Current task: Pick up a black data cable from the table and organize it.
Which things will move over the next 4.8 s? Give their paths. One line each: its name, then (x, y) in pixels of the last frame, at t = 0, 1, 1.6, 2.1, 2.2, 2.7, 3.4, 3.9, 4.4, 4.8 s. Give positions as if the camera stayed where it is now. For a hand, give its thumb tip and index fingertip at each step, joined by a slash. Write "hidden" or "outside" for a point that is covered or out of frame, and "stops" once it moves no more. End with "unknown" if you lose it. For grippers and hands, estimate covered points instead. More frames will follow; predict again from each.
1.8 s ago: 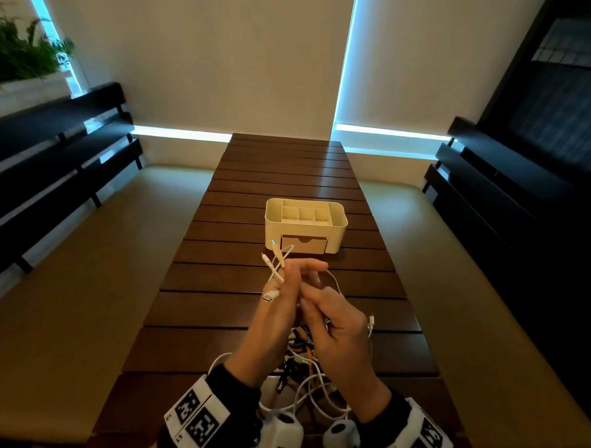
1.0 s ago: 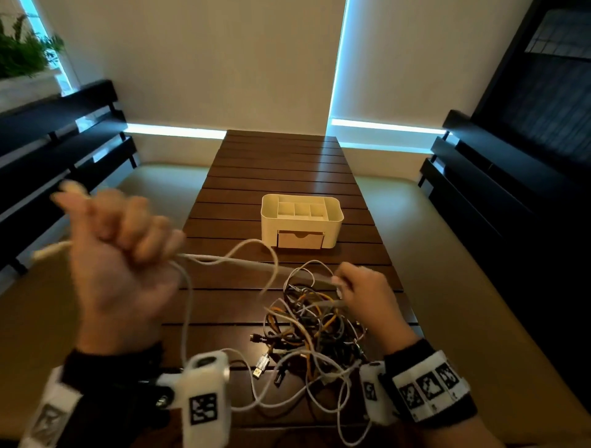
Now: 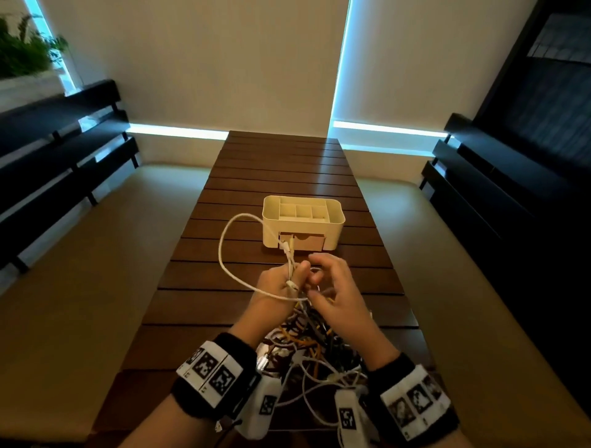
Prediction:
bunch of white data cables: (288, 282) (188, 213) (219, 248) (284, 299) (282, 301) (271, 301) (223, 281) (268, 307) (224, 309) (234, 283)
left hand: (309, 260)/(315, 284) (134, 161)/(173, 193) (232, 221)/(263, 249) (321, 305)/(309, 301) (315, 314)/(302, 300) (275, 320)/(273, 314) (251, 244)/(250, 272) (273, 293)/(294, 267) (131, 197)/(153, 217) (58, 200)/(66, 211)
right hand: (306, 290)/(309, 251) (304, 318)/(297, 270) (317, 253)/(311, 257) (313, 283)/(292, 263) (315, 282)/(295, 267) (331, 237)/(316, 231) (339, 377)/(342, 367) (300, 259)/(303, 235) (259, 364)/(266, 375) (347, 338)/(355, 350)

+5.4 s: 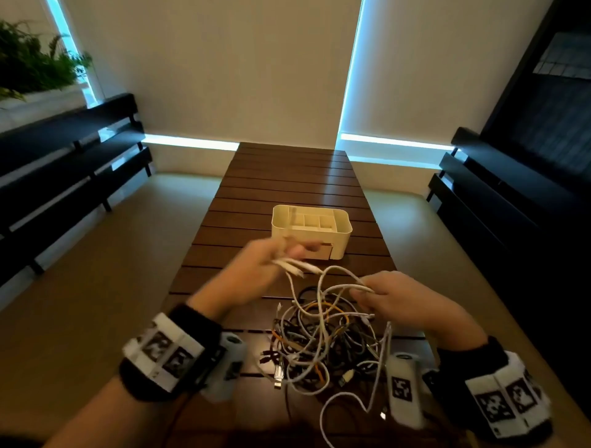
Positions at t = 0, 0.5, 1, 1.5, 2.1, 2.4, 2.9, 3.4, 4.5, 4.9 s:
bunch of white data cables: (319, 282) (335, 289) (271, 267) (286, 213) (302, 386) (269, 374) (260, 364) (293, 361) (260, 369) (271, 332)
tangled pile of cables: (321, 342) (321, 342) (321, 342) (321, 342) (321, 342) (321, 342) (333, 327) (322, 338) (310, 330) (310, 330)
dark gray data cable: hidden hidden hidden hidden hidden hidden hidden (304, 312) (342, 210) (298, 238)
left hand: (303, 250)/(327, 251) (372, 288)/(344, 319) (259, 232)/(238, 262) (208, 214)/(205, 254) (263, 376)/(243, 380) (255, 356)/(266, 311) (257, 288)/(272, 325) (306, 326)/(304, 341) (253, 307)/(241, 308) (276, 238)/(310, 268)
right hand: (345, 286)/(358, 310) (335, 296)/(337, 305) (352, 324)/(360, 332) (425, 208)/(418, 237) (414, 439)/outside (386, 372)/(395, 376) (299, 325)/(317, 337) (304, 312)/(304, 317) (370, 208)/(355, 208) (317, 241)/(300, 245)

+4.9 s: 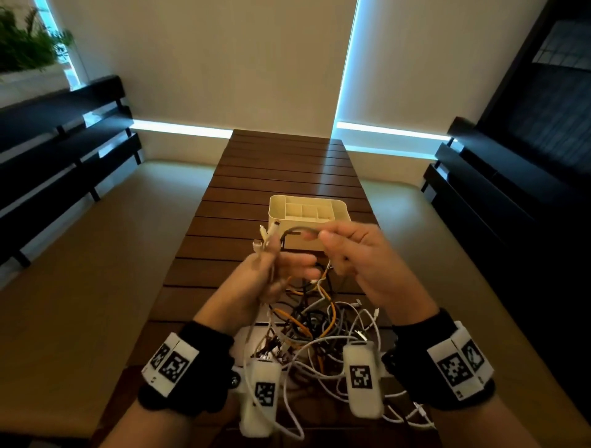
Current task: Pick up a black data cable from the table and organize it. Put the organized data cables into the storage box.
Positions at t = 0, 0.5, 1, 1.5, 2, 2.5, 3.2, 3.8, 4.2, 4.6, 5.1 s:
bunch of white data cables: (272, 328) (249, 320) (256, 330) (280, 349) (247, 310) (285, 349) (297, 367) (294, 360) (300, 349) (289, 351) (294, 370)
dark gray data cable: (300, 231) (304, 289) (308, 298) (349, 288) (270, 244) (299, 235) (358, 219) (354, 216) (293, 255) (223, 276) (308, 212)
left hand: (276, 231)/(312, 262) (211, 221)/(230, 234) (226, 223)/(260, 255) (298, 271)/(304, 275) (185, 183)/(216, 232) (266, 260)/(254, 239) (306, 303)/(301, 312) (295, 277)/(292, 248) (299, 260)/(307, 267) (292, 265)/(302, 262) (313, 310)/(308, 313)
right hand: (321, 234)/(303, 238) (393, 333)/(388, 343) (383, 334)/(380, 345) (369, 285)/(370, 296) (308, 295)/(306, 305) (325, 257)/(318, 259) (383, 230)/(372, 237) (357, 197)/(352, 199) (310, 267)/(306, 264) (299, 295)/(294, 295) (336, 218)/(331, 224)

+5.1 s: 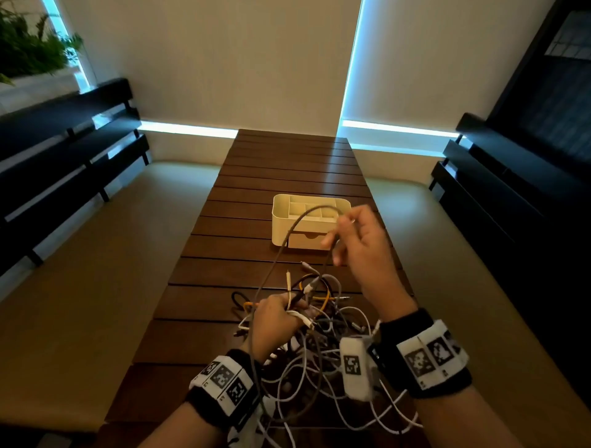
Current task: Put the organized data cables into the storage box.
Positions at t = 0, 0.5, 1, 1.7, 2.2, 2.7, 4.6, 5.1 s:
bunch of white data cables: (295, 369) (289, 371) (251, 362) (220, 318) (230, 301) (302, 313) hidden hidden
dark gray data cable: (309, 211) (354, 241) (302, 269) (220, 314) (221, 292) hidden hidden hidden
left hand: (315, 309)/(310, 312) (265, 297)/(268, 280) (222, 244)/(227, 280) (93, 224)/(124, 256) (65, 237)/(100, 256) (327, 296)/(330, 253) unknown
right hand: (337, 217)/(331, 223) (404, 212)/(406, 228) (341, 318)/(340, 303) (293, 365)/(305, 370) (340, 362)/(335, 349) (317, 275)/(332, 293) (375, 301)/(378, 301) (394, 335)/(389, 316)

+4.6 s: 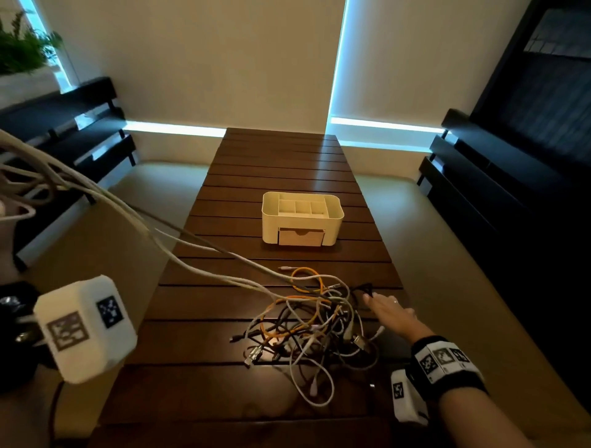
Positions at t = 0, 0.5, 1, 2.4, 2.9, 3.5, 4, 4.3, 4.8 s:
bunch of white data cables: hidden hidden (247, 297) (234, 336) (236, 341) (226, 346) (232, 334) (248, 333) (263, 328)
orange data cable: (305, 296) (305, 296) (305, 296) (305, 296) (305, 296) (305, 296) (310, 275) (336, 257) (301, 272)
right hand: (365, 294)/(368, 294) (384, 326)/(379, 308) (370, 275)/(362, 271) (268, 323)/(269, 323) (267, 329)/(269, 328) (278, 331)/(282, 337) (305, 255)/(306, 247) (358, 199)/(343, 214) (308, 208)/(291, 222)

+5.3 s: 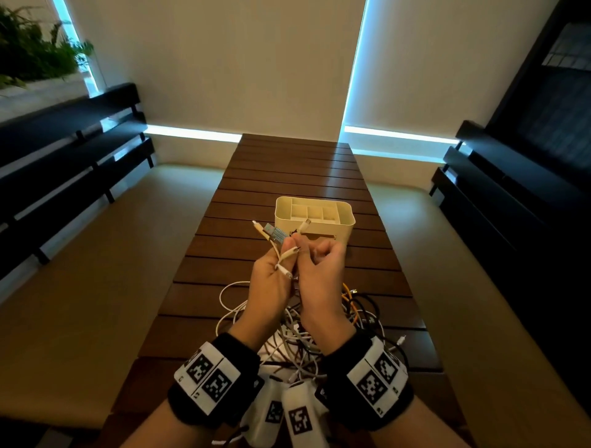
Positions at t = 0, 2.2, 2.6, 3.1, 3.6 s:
bunch of white data cables: (286, 328) (216, 264) (256, 331) (266, 338) (258, 326)
tangled pile of cables: (356, 328) (341, 334) (337, 328) (386, 314) (392, 303)
orange data cable: (300, 254) (238, 177) (310, 278) (282, 307) (266, 306)
left hand: (290, 240)/(310, 243) (183, 109)/(192, 147) (249, 290)/(250, 298) (225, 309)/(218, 322) (232, 270)/(217, 272)
right hand: (295, 234)/(305, 242) (352, 289)/(350, 294) (324, 352)/(318, 312) (374, 316)/(380, 302) (301, 308)/(302, 256)

